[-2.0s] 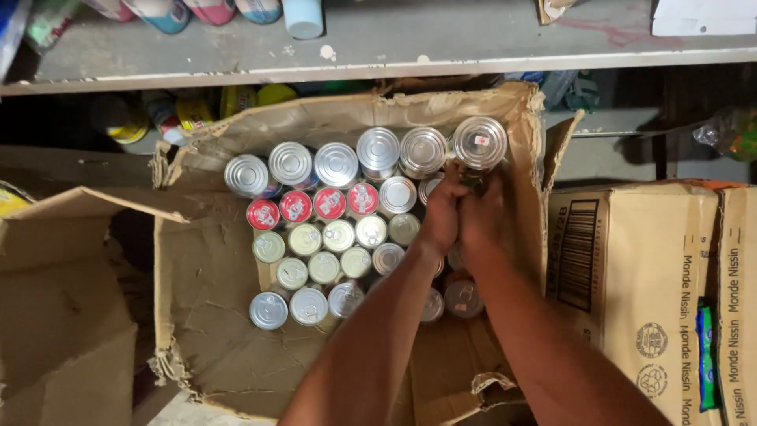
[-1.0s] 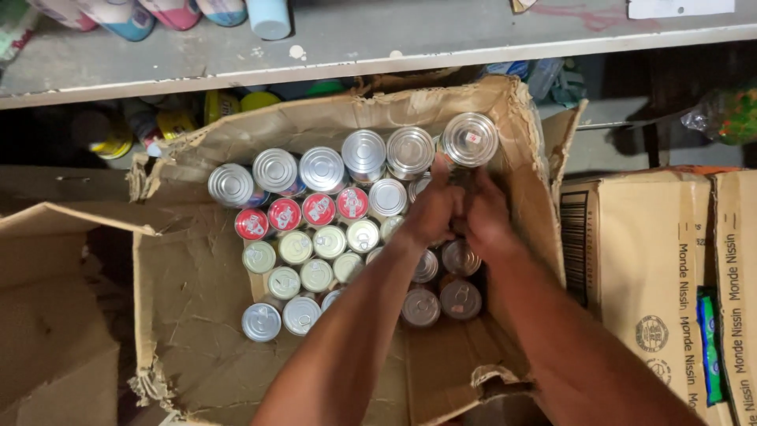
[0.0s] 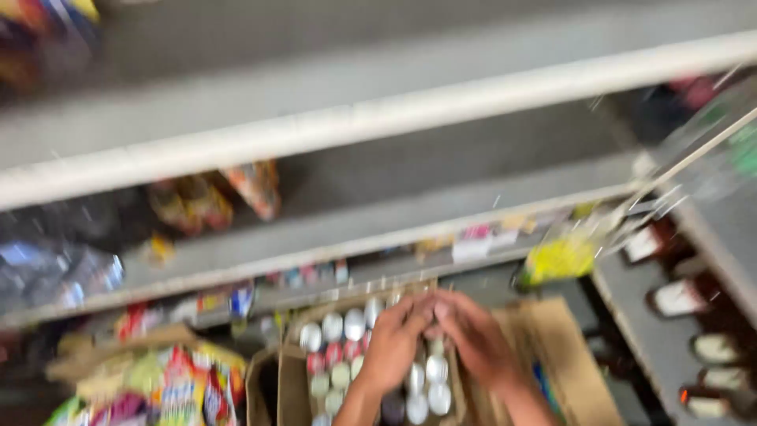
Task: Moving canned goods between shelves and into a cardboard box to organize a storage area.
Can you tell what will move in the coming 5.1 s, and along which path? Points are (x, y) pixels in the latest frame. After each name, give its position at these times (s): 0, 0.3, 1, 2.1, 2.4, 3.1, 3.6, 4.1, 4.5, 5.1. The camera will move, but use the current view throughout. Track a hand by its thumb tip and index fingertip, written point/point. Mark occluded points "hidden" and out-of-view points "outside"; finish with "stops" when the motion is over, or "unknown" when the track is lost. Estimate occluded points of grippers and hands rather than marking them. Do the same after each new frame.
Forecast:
left hand: (426, 309)/(433, 295) (546, 274)/(555, 251) unknown
right hand: (445, 312)/(431, 298) (569, 291)/(541, 250) unknown

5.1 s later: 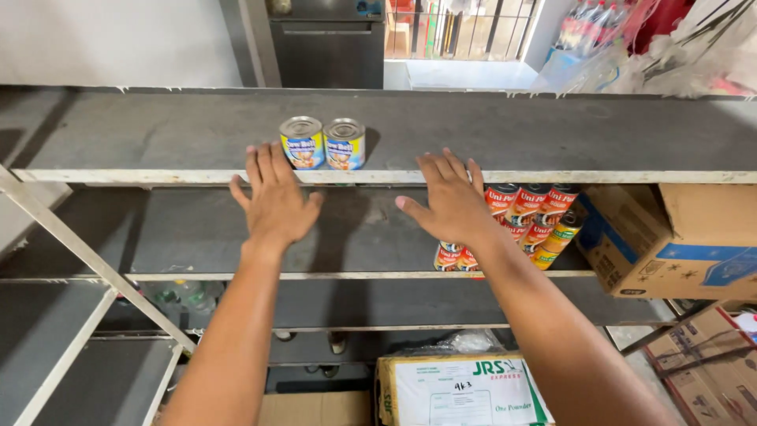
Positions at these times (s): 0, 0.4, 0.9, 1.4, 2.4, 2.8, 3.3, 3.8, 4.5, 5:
red Uni-Pak squid can: (457, 203) (457, 203) (457, 203) (457, 203) (458, 220) (426, 272) outside outside outside outside
left hand: (317, 198)/(273, 142) (314, 201)/(272, 147) (314, 201)/(285, 161) (388, 248)/(354, 213) (484, 221)/(451, 202) (423, 267)/(409, 243) outside outside outside outside
right hand: (401, 201)/(422, 155) (415, 215)/(420, 157) (417, 223)/(419, 161) (494, 220)/(498, 204) (495, 235)/(500, 210) (445, 261)/(422, 250) outside outside outside outside

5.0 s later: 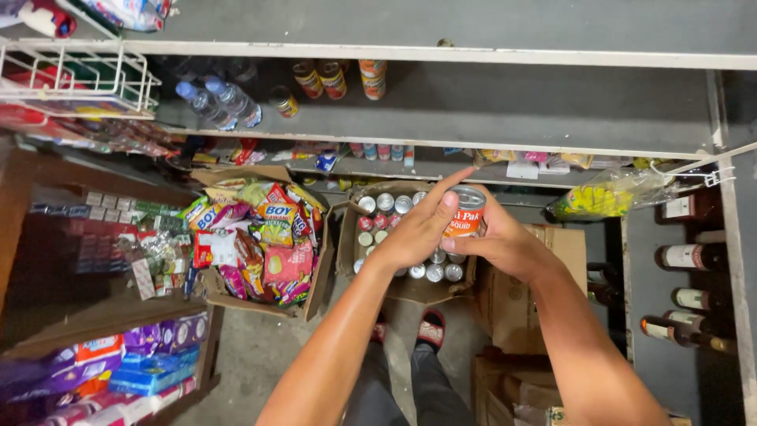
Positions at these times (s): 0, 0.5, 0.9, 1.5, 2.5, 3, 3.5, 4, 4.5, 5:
red Uni-Pak squid can: (465, 215) (432, 214) (439, 205) (463, 200) (433, 239) (429, 241) (414, 241) (361, 227) (356, 222) (362, 237)
left hand: (454, 196)/(470, 172) (422, 191)/(444, 167) (433, 182)/(454, 160) (437, 196)/(450, 186) (431, 251)/(433, 242) (429, 253)/(428, 241) (413, 253)/(411, 239) (362, 234)/(362, 226) (361, 224)/(358, 220) (372, 243)/(371, 243)
right hand: (449, 244)/(449, 193) (423, 239)/(424, 187) (431, 231)/(434, 181) (452, 227)/(457, 194) (431, 261)/(440, 245) (439, 261)/(436, 248) (425, 254)/(426, 247) (369, 232)/(371, 219) (365, 227)/(366, 221) (380, 239)/(376, 236)

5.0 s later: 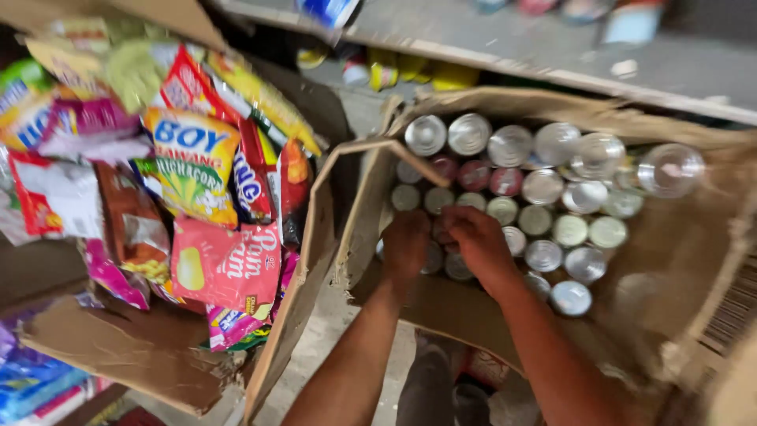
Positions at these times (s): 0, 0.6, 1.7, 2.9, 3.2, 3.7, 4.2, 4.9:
cardboard box of snack bags: (160, 195) (160, 195) (160, 195) (150, 211) (147, 216) (101, 208) (93, 212) (87, 217)
right hand: (451, 224)/(442, 213) outside unknown

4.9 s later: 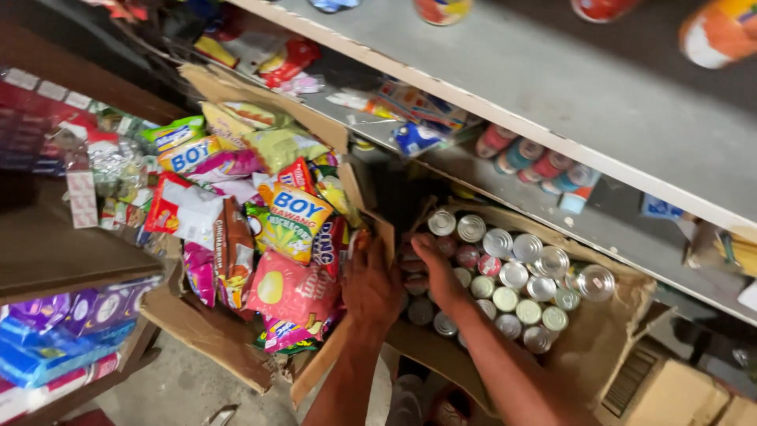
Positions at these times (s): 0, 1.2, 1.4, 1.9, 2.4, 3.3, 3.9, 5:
cardboard box of snack bags: (260, 231) (222, 215) stops

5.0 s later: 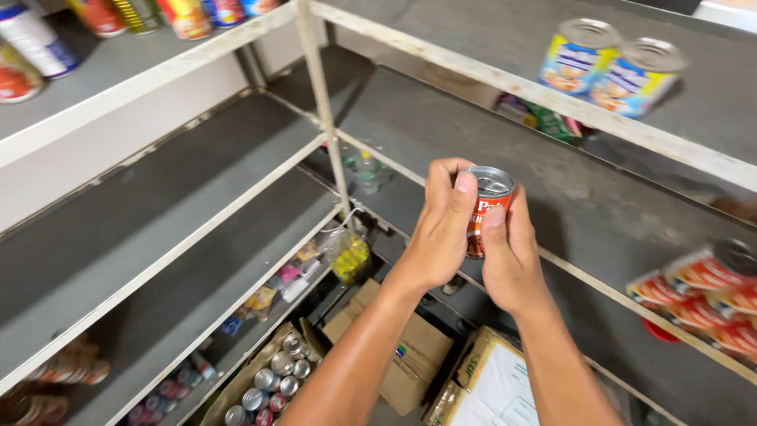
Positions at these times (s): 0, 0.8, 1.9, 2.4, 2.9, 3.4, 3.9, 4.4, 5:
red Uni-Pak squid can: (486, 207) outside outside outside outside outside outside outside hidden
left hand: (463, 178)/(472, 170) (8, 292)/(71, 267) outside outside outside outside outside outside (72, 386)/(127, 342)
right hand: (495, 207)/(483, 186) (78, 298)/(90, 268) outside outside outside outside outside outside (90, 362)/(81, 349)

